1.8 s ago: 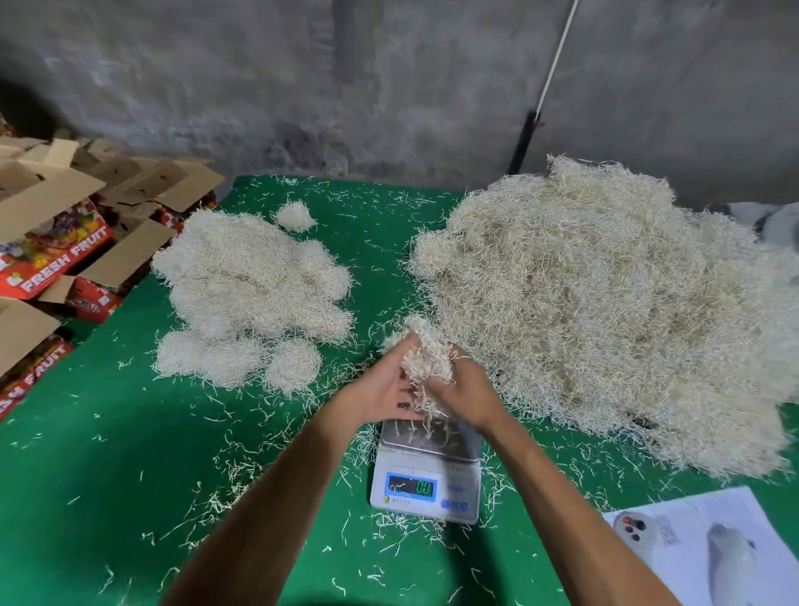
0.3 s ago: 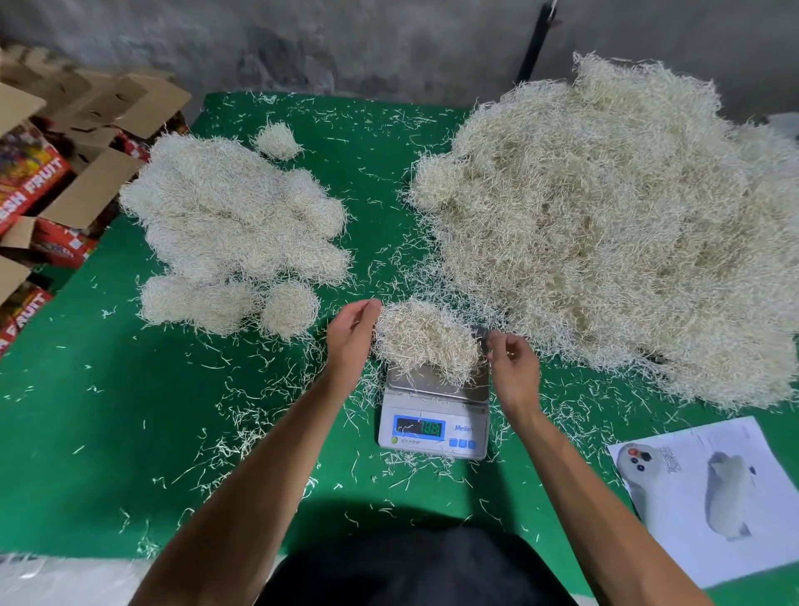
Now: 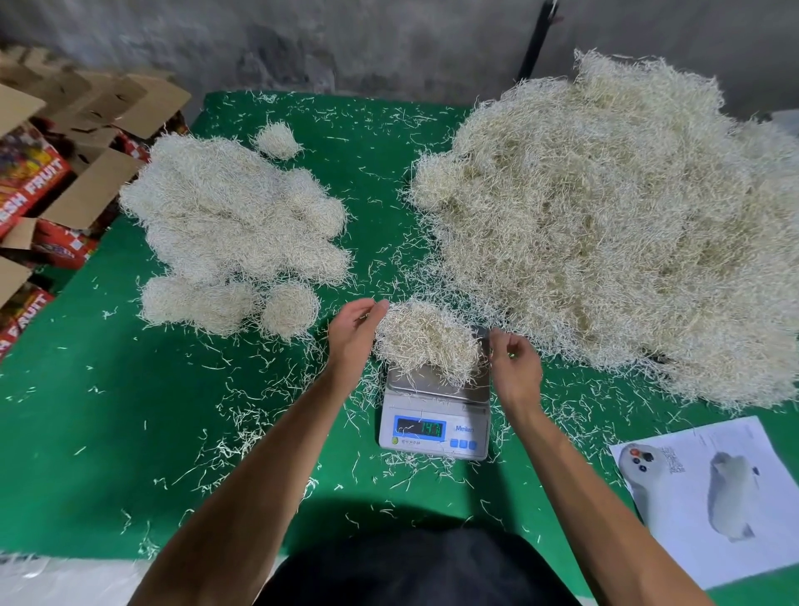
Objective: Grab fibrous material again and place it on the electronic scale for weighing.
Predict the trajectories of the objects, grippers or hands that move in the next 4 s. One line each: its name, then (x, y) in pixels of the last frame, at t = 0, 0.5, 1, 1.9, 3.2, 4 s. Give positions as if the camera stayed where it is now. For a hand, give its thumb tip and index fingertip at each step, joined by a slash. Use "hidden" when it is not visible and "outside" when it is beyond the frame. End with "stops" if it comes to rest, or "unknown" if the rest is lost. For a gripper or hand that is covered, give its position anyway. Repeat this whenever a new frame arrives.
clump of pale fibrous shreds: (426, 337) (436, 327) (410, 300) (402, 299) (364, 294) (407, 295)
left hand: (386, 310)/(379, 303) (433, 300)/(415, 305) (403, 326)/(380, 266) (391, 278)/(389, 289) (355, 291)/(357, 290) (410, 296)/(424, 298)
right hand: (497, 329)/(492, 345) (446, 325)/(459, 322) (446, 280)/(440, 287) (454, 266)/(448, 273) (509, 256)/(509, 264) (436, 272)/(430, 272)

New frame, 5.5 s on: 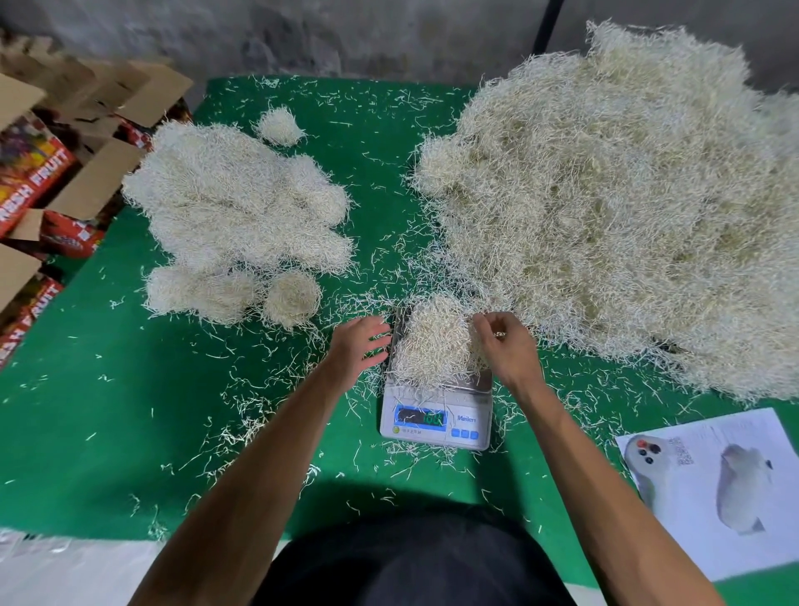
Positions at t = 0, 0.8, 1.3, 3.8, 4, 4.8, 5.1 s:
clump of pale fibrous shreds: (437, 340) (428, 333) (418, 279) (394, 309) (412, 313) (441, 337) (441, 337)
left hand: (375, 325)/(379, 325) (436, 290)/(421, 303) (446, 286)/(410, 286) (404, 318)/(402, 308) (433, 345)/(427, 309) (386, 341)/(384, 342) (377, 340)/(377, 343)
right hand: (477, 315)/(479, 326) (436, 313)/(438, 303) (445, 300)/(440, 299) (546, 315)/(538, 309) (450, 324)/(458, 306) (506, 344)/(514, 335) (508, 349)/(514, 339)

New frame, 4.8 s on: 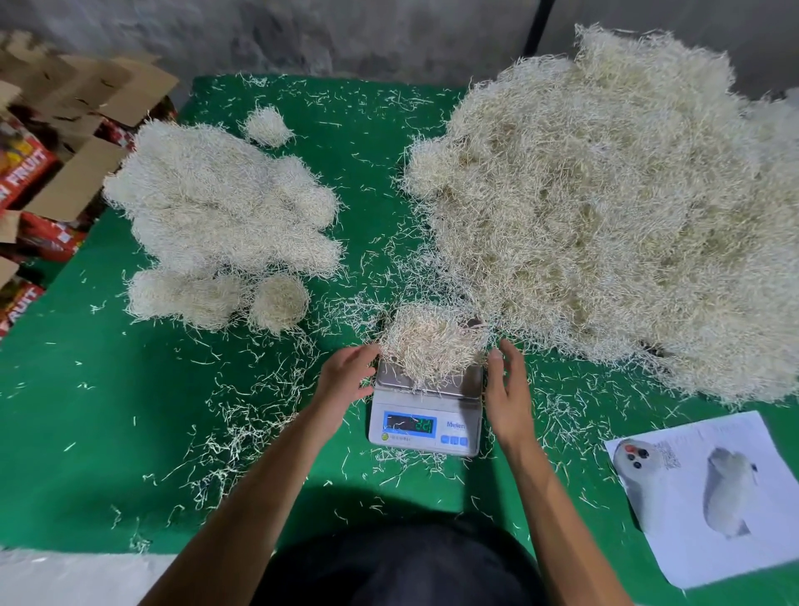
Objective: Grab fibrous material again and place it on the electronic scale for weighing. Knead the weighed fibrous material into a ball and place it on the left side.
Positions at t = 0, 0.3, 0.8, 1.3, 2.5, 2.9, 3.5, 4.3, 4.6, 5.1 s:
clump of pale fibrous shreds: (432, 342) (432, 342) (432, 342) (359, 332) (348, 327) (392, 322) (432, 345) (432, 345) (412, 340) (350, 280)
left hand: (374, 348)/(372, 348) (365, 346)/(365, 349) (358, 346)/(357, 348) (368, 305)/(346, 320) (337, 307)/(344, 316) unknown
right hand: (495, 351)/(504, 340) (498, 355)/(504, 345) (495, 338)/(500, 330) (380, 321)/(360, 321) (480, 263)/(500, 246) (383, 323)/(390, 313) (489, 296)/(490, 306) (459, 308)/(482, 308) (421, 313)/(421, 341) (325, 281)/(330, 270)

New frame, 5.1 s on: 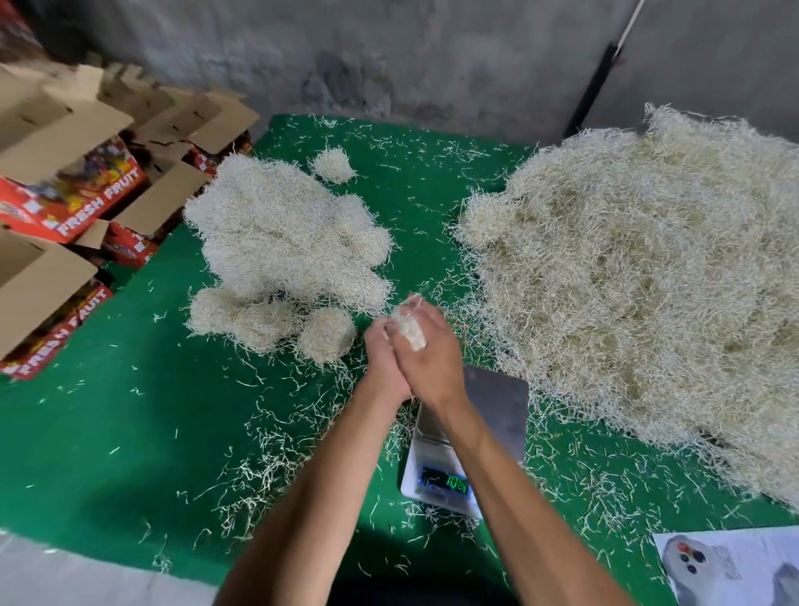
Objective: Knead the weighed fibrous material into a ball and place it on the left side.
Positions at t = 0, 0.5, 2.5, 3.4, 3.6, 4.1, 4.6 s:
clump of pale fibrous shreds: (407, 329) (364, 309) hidden hidden hidden hidden hidden
clump of pale fibrous shreds: hidden hidden (467, 307) (484, 304) (487, 318) (462, 365) (477, 407)
left hand: (400, 329)/(424, 331) (358, 289)/(376, 298) (456, 299)/(477, 302) (452, 319)/(429, 332) (474, 337)/(460, 336) (429, 360)/(437, 371) (417, 394)/(423, 394)
right hand: (387, 329)/(390, 318) (361, 341)/(360, 301) (534, 284)/(542, 283) (496, 370)/(464, 383) (518, 370)/(482, 379) (507, 341)/(514, 326) (542, 380)/(533, 383)

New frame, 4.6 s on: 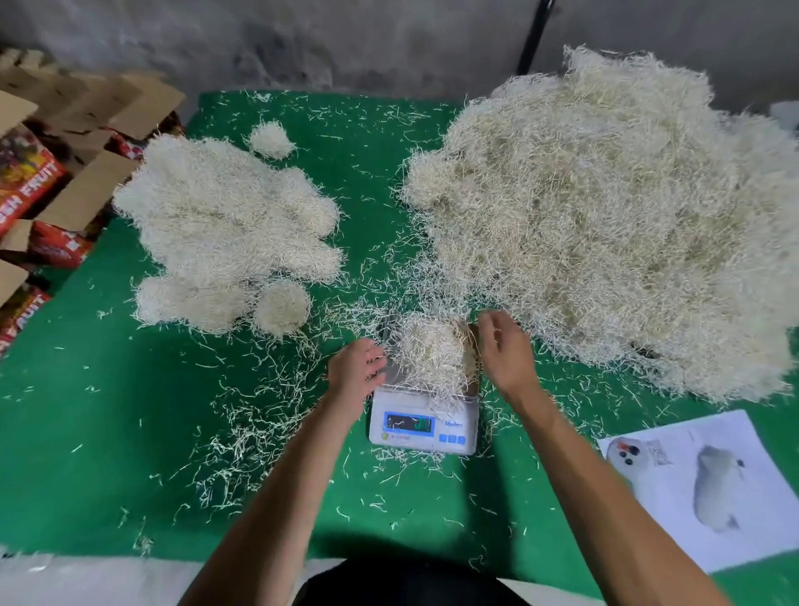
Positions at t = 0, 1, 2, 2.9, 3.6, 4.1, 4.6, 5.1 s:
small tuft of pale shreds: hidden hidden hidden (382, 193) (328, 165) (368, 219) (393, 250) hidden
left hand: (370, 345)/(377, 345) (367, 345)/(373, 345) (394, 268)/(397, 279) (371, 173)/(359, 181) (318, 155)/(315, 159) (380, 212)/(357, 237) (401, 248)/(391, 246) (432, 323)/(408, 297)
right hand: (482, 314)/(477, 320) (482, 322)/(472, 333) (445, 272)/(451, 267) (398, 215)/(400, 177) (379, 203)/(379, 216) (522, 231)/(523, 237) (541, 272)/(531, 281) (524, 297)/(523, 304)

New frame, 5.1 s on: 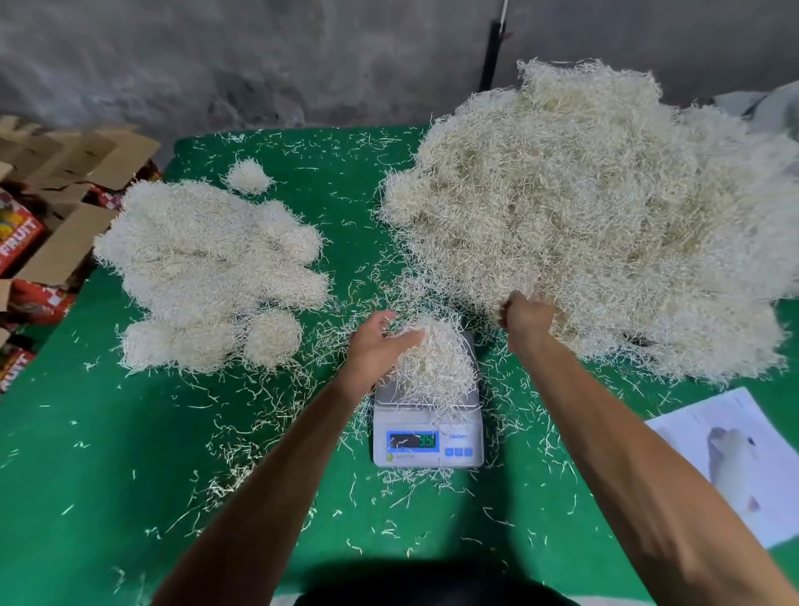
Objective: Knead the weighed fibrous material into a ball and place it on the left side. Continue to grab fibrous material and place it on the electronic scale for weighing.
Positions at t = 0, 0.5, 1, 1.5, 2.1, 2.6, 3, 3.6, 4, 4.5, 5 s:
clump of pale fibrous shreds: (434, 361) (434, 361) (434, 361) (424, 359) (349, 289) (330, 302) (315, 343) (314, 295) stops
clump of pale fibrous shreds: hidden hidden hidden hidden hidden hidden hidden hidden hidden (482, 292) (421, 259)
left hand: (424, 334)/(398, 312) (392, 303)/(393, 311) (381, 315)/(386, 323) (402, 324)/(393, 327) (340, 281)/(362, 284) (337, 321)/(336, 323) (248, 322)/(281, 323) (352, 295)/(369, 296) (460, 274)/(451, 268) (498, 256)/(480, 277) (405, 222)/(387, 228)
right hand: (512, 299)/(513, 306) (519, 305)/(526, 311) (520, 315)/(527, 322) (430, 317)/(447, 313) (351, 288)/(342, 274) (311, 284)/(292, 278) (304, 351)/(296, 317) (388, 304)/(399, 283) (480, 307)/(492, 285) (478, 289)/(479, 282) (442, 283)/(450, 243)

